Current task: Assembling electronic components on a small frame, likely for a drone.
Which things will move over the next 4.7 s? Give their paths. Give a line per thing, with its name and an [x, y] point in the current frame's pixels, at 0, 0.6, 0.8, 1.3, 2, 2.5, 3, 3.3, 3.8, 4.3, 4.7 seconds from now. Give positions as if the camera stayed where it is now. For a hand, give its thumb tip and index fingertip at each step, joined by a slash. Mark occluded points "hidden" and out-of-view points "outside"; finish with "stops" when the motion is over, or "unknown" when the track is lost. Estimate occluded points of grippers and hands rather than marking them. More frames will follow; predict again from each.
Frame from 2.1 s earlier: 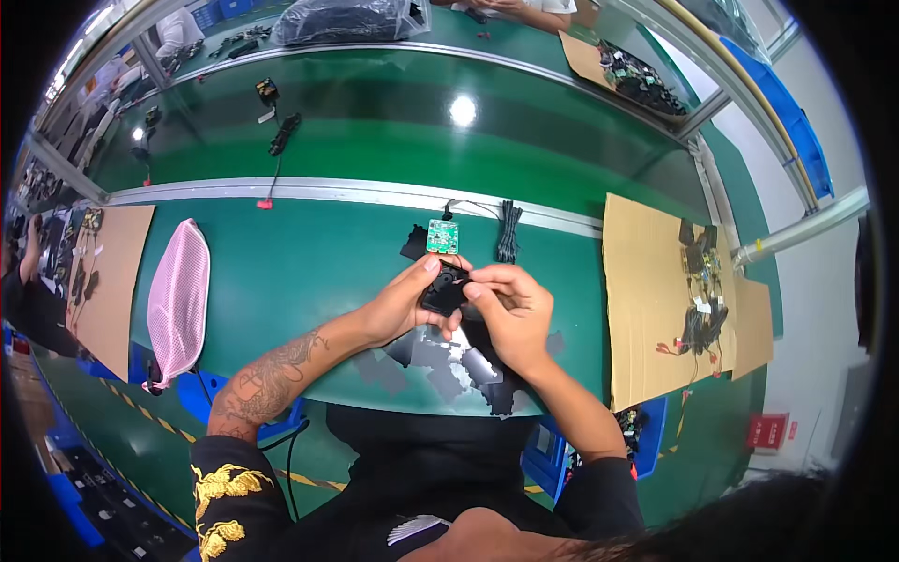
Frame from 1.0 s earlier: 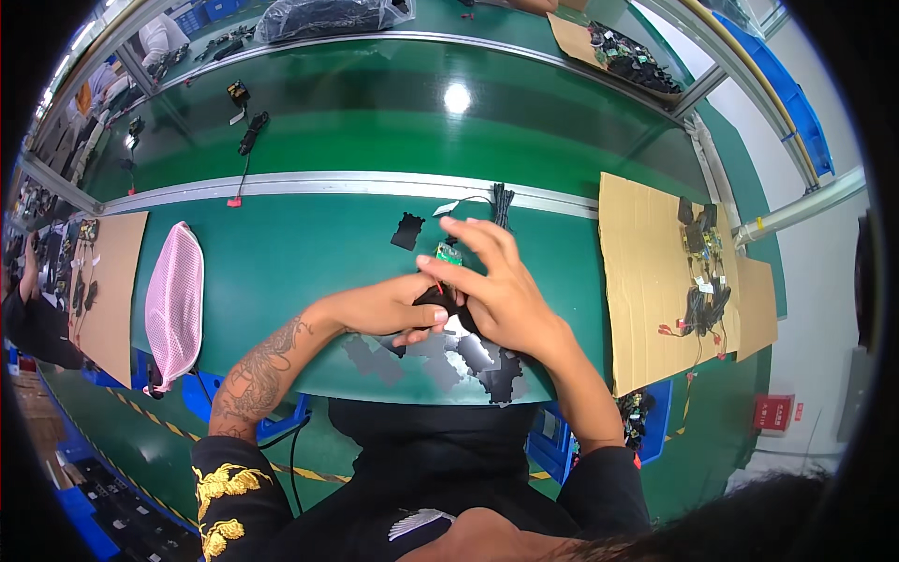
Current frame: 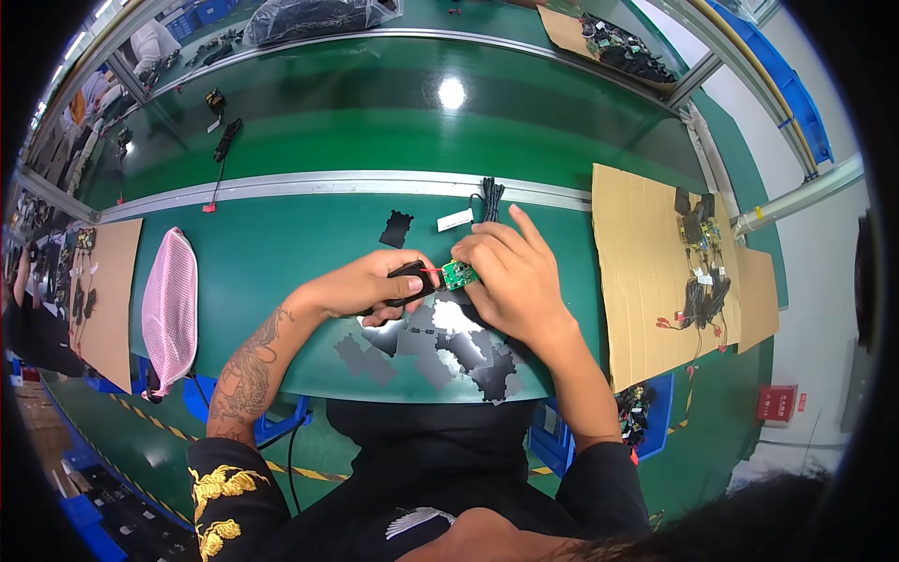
black power adapter with circuit board and cable: [434, 278] [418, 278] [416, 269] [415, 263] [430, 274] [431, 273] [434, 286] [433, 287] [435, 293] [448, 291] [439, 271]
left hand: [425, 285]/[432, 287] [409, 252]/[417, 243] [402, 251]/[411, 233] [396, 252]/[400, 227] [406, 268]/[420, 242] [408, 267]/[420, 240] [412, 275]/[422, 251] [410, 271]/[415, 255] [416, 271]/[396, 268] [423, 286]/[400, 265] [435, 308]/[412, 246]
right hand: [476, 274]/[467, 258] [417, 315]/[431, 272] [415, 310]/[429, 262] [412, 290]/[422, 253] [415, 295]/[425, 256] [419, 294]/[422, 261] [420, 303]/[424, 274] [416, 306]/[426, 256] [416, 314]/[419, 273] [430, 301]/[435, 277] [432, 291]/[433, 269]

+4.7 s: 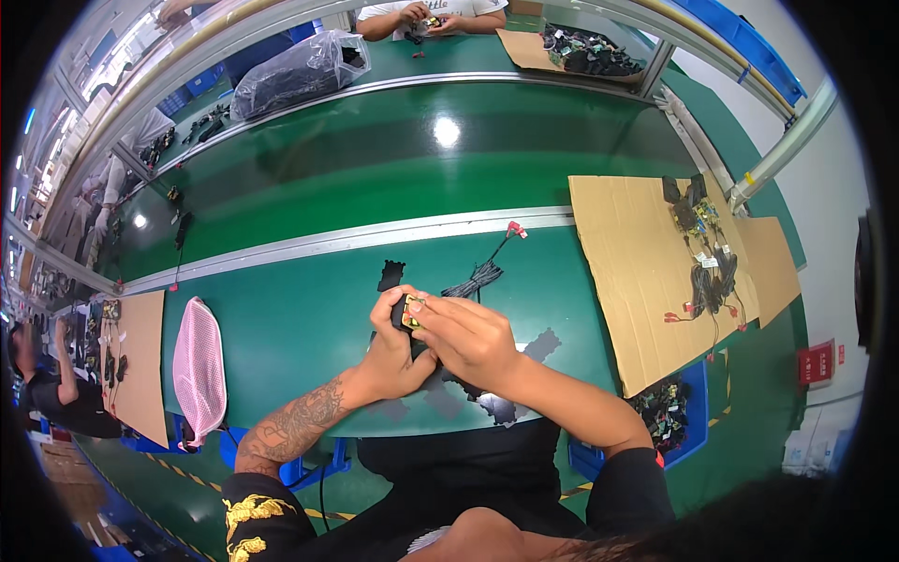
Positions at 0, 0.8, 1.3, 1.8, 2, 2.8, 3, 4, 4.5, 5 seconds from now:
black power adapter with circuit board and cable: [407, 312] [405, 314] [367, 288] [358, 181] [339, 156] [318, 143] [297, 145] stops
black power adapter with circuit board and cable: hidden hidden hidden hidden hidden hidden hidden [697, 221] [600, 192] [399, 269]
left hand: [435, 345]/[400, 291] [430, 349]/[400, 291] [382, 288]/[383, 264] [389, 170]/[386, 163] [360, 140]/[356, 141] [358, 159]/[357, 145] [431, 272]/[435, 260] [412, 286]/[416, 283] [411, 281]/[449, 301] [403, 267]/[407, 257]
right hand: [425, 329]/[420, 309] [430, 333]/[411, 308] [423, 331]/[414, 292] [426, 318]/[436, 271] [415, 301]/[419, 253] [405, 319]/[402, 296] [419, 317]/[424, 302] [697, 234]/[701, 226] [643, 179]/[631, 161] [442, 245]/[427, 216]

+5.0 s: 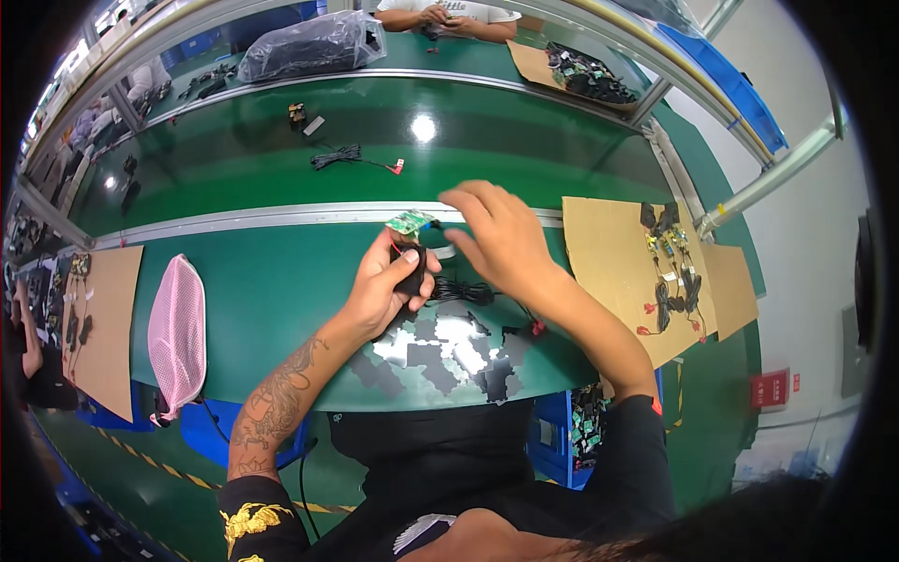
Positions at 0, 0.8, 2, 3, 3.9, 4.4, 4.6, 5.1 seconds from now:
black power adapter with circuit board and cable: [409, 249] [409, 248] [421, 259] [437, 281] [435, 278] [432, 280] [431, 279] [429, 287]
small black insulating sheet: hidden [453, 265] [420, 283] hidden hidden hidden hidden hidden
left hand: [414, 247]/[416, 239] [406, 253]/[419, 240] [415, 268]/[433, 254] [432, 298]/[438, 293] [433, 301]/[434, 289] [429, 295]/[430, 291] [427, 302]/[428, 291] [431, 302]/[427, 282]
right hand: [455, 230]/[450, 201] [456, 271]/[471, 266] [434, 278]/[423, 269] [465, 262]/[452, 249] [472, 270]/[460, 256] [472, 268]/[459, 251] [473, 266]/[460, 250] [457, 276]/[450, 262]

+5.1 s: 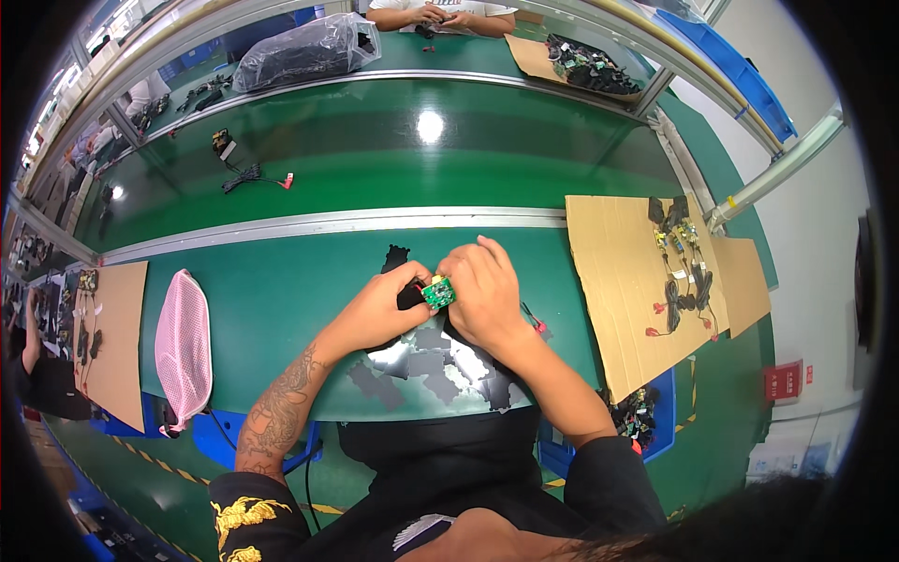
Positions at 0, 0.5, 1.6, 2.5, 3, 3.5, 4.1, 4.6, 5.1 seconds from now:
black power adapter with circuit board and cable: [428, 294] [438, 284] [438, 283] [436, 288] [437, 294] [446, 280] [439, 259] [417, 258] [429, 262]
left hand: [432, 310]/[427, 288] [439, 308]/[435, 295] [432, 297]/[435, 296] [442, 334]/[437, 305] [444, 318]/[436, 289] [444, 314]/[436, 287] [428, 289]/[430, 265] [407, 249]/[420, 260] [424, 260]/[435, 270]
right hand: [458, 281]/[449, 268] [474, 271]/[462, 256] [471, 272]/[461, 255] [469, 273]/[459, 256] [461, 287]/[453, 269] [471, 275]/[462, 252] [457, 275]/[459, 236] [456, 274]/[460, 251] [436, 294]/[434, 270]

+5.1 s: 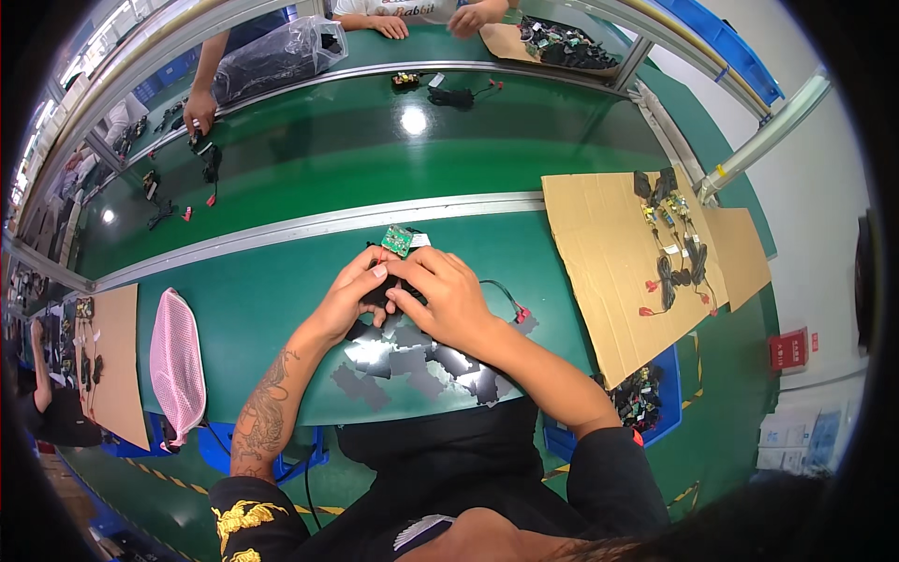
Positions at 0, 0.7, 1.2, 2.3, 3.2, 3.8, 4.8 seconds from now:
black power adapter with circuit board and cable: [389, 261] [396, 262] [397, 276] [399, 275] [391, 291] [389, 292] [367, 290]
left hand: [382, 260]/[399, 268] [397, 280]/[409, 271] [408, 292]/[411, 286] [398, 287]/[404, 280] [397, 297]/[400, 296] [396, 296]/[402, 296] [348, 266]/[351, 245]
right hand: [398, 293]/[393, 270] [403, 283]/[407, 261] [423, 267]/[393, 246] [433, 261]/[421, 241] [412, 292]/[405, 281] [410, 294]/[405, 281] [379, 326]/[377, 274]

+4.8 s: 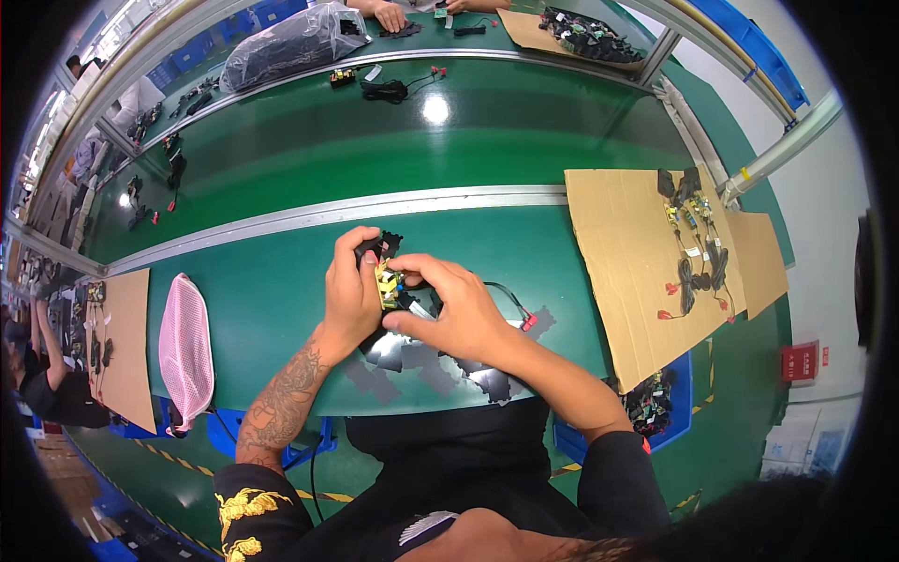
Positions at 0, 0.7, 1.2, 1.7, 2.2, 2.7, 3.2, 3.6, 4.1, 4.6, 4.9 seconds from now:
black power adapter with circuit board and cable: [385, 280] [385, 287] [390, 283] [392, 283] [385, 296] [378, 297] [385, 290] [393, 270] stops
left hand: [365, 254]/[370, 232] [391, 269]/[381, 245] [396, 276]/[389, 248] [394, 273]/[389, 249] [393, 279]/[377, 264] [387, 278]/[367, 274] [405, 288]/[377, 265] [417, 296]/[384, 244] [415, 300]/[384, 244] [417, 294]/[390, 246] [417, 293]/[389, 244]
right hand: [395, 317]/[396, 263] [391, 308]/[391, 273] [393, 305]/[399, 264] [397, 307]/[395, 272] [392, 318]/[391, 273] [398, 316]/[391, 287] [404, 306]/[398, 277] [408, 288]/[401, 265] stops

